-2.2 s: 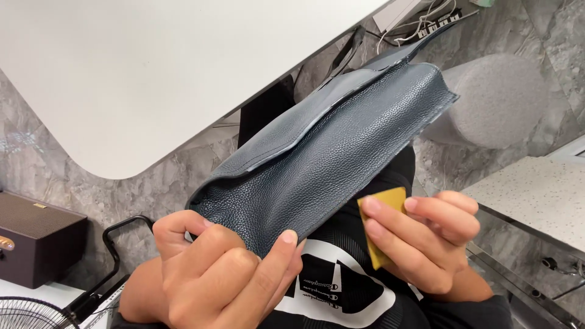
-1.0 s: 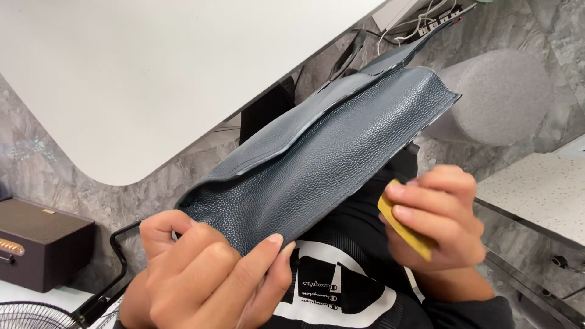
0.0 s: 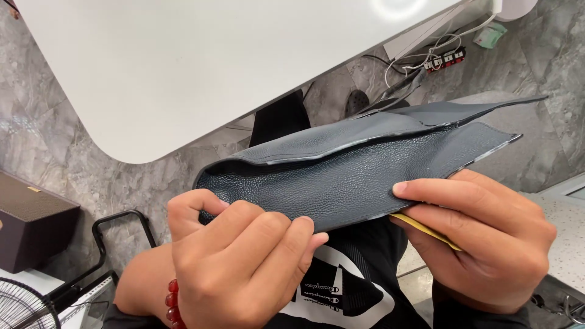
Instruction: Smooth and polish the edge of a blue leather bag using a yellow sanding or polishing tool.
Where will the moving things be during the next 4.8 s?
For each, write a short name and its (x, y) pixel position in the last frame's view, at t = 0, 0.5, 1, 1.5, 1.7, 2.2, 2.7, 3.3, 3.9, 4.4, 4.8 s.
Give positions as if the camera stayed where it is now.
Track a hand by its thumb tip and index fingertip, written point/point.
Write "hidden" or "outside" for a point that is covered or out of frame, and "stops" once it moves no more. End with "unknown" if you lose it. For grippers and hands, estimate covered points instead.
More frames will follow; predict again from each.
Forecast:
blue leather bag: (352, 166) (340, 163) (333, 162) (334, 172) (337, 175) (344, 176) (339, 177) (342, 169) (345, 167) (340, 158) (335, 161)
yellow and black sanding pad: (426, 231) (391, 238) (392, 228) (418, 249) (418, 269) (400, 265) (384, 256) (376, 257) (381, 246) (434, 275) (407, 254)
left hand: (316, 228)/(301, 216) (324, 224)/(302, 216) (324, 225)/(308, 220) (313, 235)/(311, 230) (301, 261)/(308, 248) (304, 252)/(321, 248) (294, 257)/(321, 243) (295, 254)/(325, 232) (300, 240)/(320, 224) (313, 225)/(311, 215) (307, 229)/(314, 219)
right hand: (394, 215)/(411, 200) (367, 242)/(367, 235) (364, 248)/(366, 220) (401, 272)/(396, 252) (399, 276)/(409, 268) (378, 271)/(380, 269) (387, 252)/(370, 258) (395, 245)/(364, 259) (371, 261)/(364, 250) (398, 247)/(438, 257) (376, 233)/(402, 226)

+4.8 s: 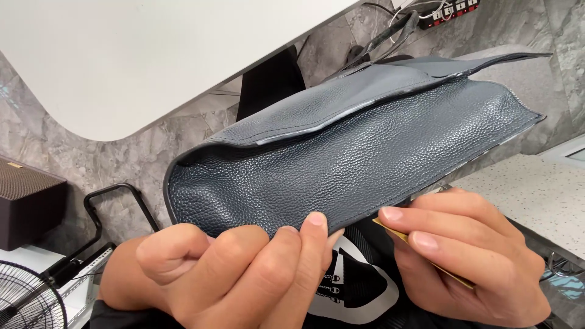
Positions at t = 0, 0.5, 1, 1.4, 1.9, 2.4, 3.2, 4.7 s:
blue leather bag: (338, 143) (333, 139) (325, 138) (326, 135) (344, 136) (338, 140) (343, 141) (334, 126)
yellow and black sanding pad: (422, 253) (389, 238) (376, 233) (394, 212) (386, 213) (379, 233) (367, 241) (385, 202)
left hand: (305, 228)/(313, 217) (299, 222)/(314, 206) (302, 240)/(308, 206) (307, 208)/(298, 201) (325, 214)/(303, 200) (304, 240)/(313, 201) (313, 244)/(318, 209) (299, 208)/(292, 194)
right hand: (385, 224)/(420, 223) (369, 239)/(380, 222) (351, 249)/(355, 226) (369, 224)/(373, 212) (359, 210)/(368, 209) (359, 242)/(364, 224) (339, 240)/(347, 235) (352, 196)/(366, 199)

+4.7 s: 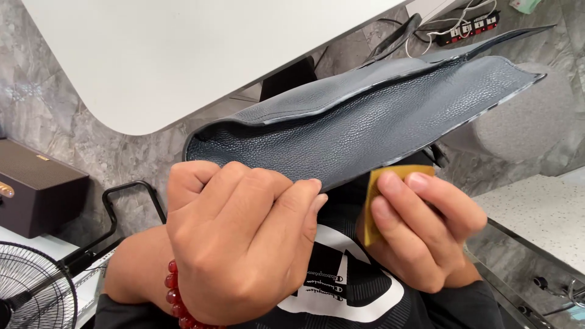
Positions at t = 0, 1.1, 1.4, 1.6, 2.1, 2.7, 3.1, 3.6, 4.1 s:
blue leather bag: (352, 119) (346, 131) (348, 132) (348, 135) (349, 145) (361, 155) (354, 154) (370, 211) (414, 183)
yellow and black sanding pad: (395, 199) (381, 222) (381, 227) (379, 229) (432, 235) (407, 238) (447, 244) (580, 271) outside
left hand: (316, 195)/(311, 179) (319, 212)/(318, 182) (320, 215)/(319, 185) (320, 216)/(321, 188) (314, 233)/(318, 203) (316, 256)/(331, 222) (303, 260)/(319, 224) (294, 288)/(300, 290) (317, 220)/(313, 186)
right hand: (363, 193)/(377, 196) (360, 222)/(372, 206) (358, 227)/(373, 208) (356, 221)/(374, 211) (408, 234)/(426, 220) (389, 244)/(393, 223) (420, 212)/(440, 211) (573, 274)/(547, 235) outside/(576, 263)

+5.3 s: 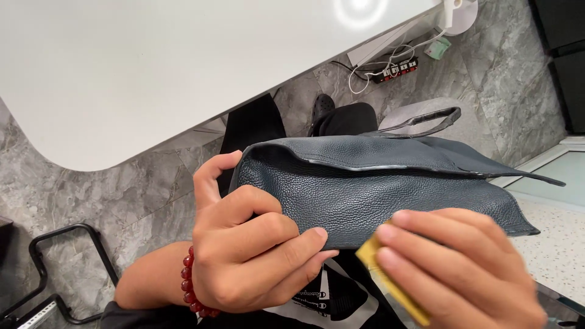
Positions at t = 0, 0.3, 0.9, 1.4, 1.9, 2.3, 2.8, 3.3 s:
blue leather bag: (375, 187) (367, 186) (371, 191) (370, 182) (360, 175) (346, 193) (373, 177) (387, 163)
yellow and black sanding pad: (391, 270) (388, 263) (428, 259) (452, 254) (469, 250) (501, 236) (541, 218) (519, 224)
left hand: (328, 247)/(319, 233) (324, 246)/(315, 231) (317, 253)/(316, 240) (331, 235)/(317, 218) (300, 214)/(284, 202) (286, 239)/(277, 222) (319, 211)/(314, 198) (357, 191)/(344, 180)
right hand: (384, 277)/(381, 243) (383, 271)/(379, 245) (407, 254)/(414, 240) (477, 228)/(494, 224) (461, 264)/(467, 249) (480, 216)/(491, 208) (525, 217)/(513, 214) (498, 227)/(496, 212)

